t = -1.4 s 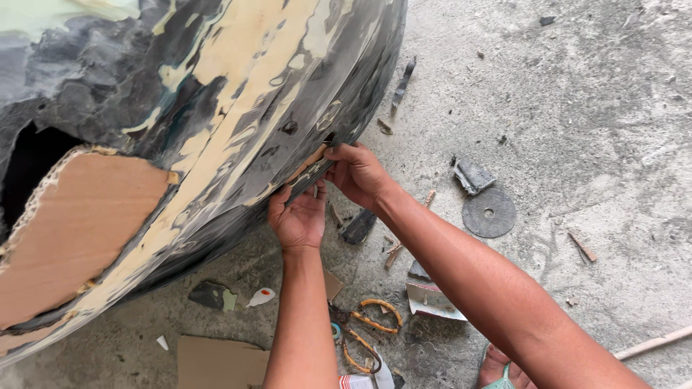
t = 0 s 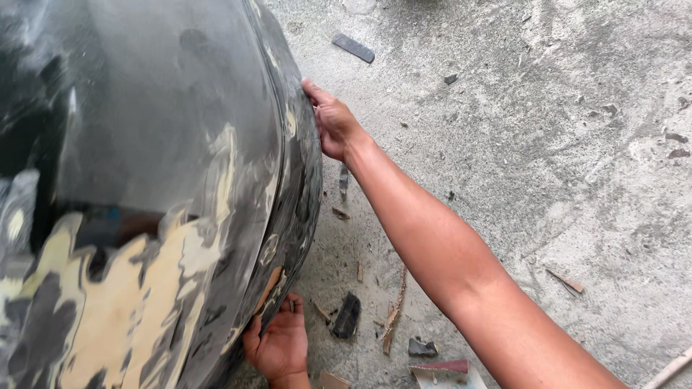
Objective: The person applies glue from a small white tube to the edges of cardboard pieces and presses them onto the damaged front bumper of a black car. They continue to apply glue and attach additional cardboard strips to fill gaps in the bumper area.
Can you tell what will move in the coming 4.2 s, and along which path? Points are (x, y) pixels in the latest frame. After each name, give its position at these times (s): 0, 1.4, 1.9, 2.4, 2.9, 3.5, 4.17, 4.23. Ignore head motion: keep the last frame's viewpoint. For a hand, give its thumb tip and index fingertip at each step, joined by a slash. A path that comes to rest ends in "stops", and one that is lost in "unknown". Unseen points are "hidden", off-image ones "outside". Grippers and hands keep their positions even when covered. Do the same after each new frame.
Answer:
right hand: (303, 80)/(289, 89) (317, 109)/(291, 130) (315, 106)/(302, 124) (313, 98)/(298, 111) (297, 73)/(277, 79) (309, 79)/(289, 80) (317, 116)/(302, 118) (318, 120)/(303, 125)

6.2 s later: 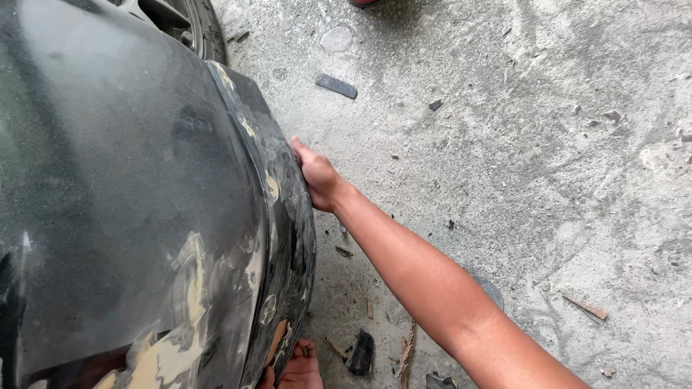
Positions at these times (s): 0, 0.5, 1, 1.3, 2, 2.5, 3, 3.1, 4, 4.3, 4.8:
small corrugated cardboard strip: (278, 338) (279, 345) (279, 342) (282, 339) (283, 327) (282, 331) (290, 340) (291, 342) (304, 358) stops
left hand: (267, 365)/(267, 340) (272, 368)/(270, 344) (268, 365)/(266, 344) (271, 366)/(268, 340) (268, 370)/(268, 363) (257, 378)/(253, 374) outside outside outside outside outside
right hand: (295, 138)/(273, 149) (286, 142)/(276, 148) (302, 146)/(296, 132) (278, 166)/(283, 136) (316, 337)/(318, 311) (283, 329)/(281, 318) (268, 368)/(264, 352) (263, 382)/(257, 361) outside outside outside

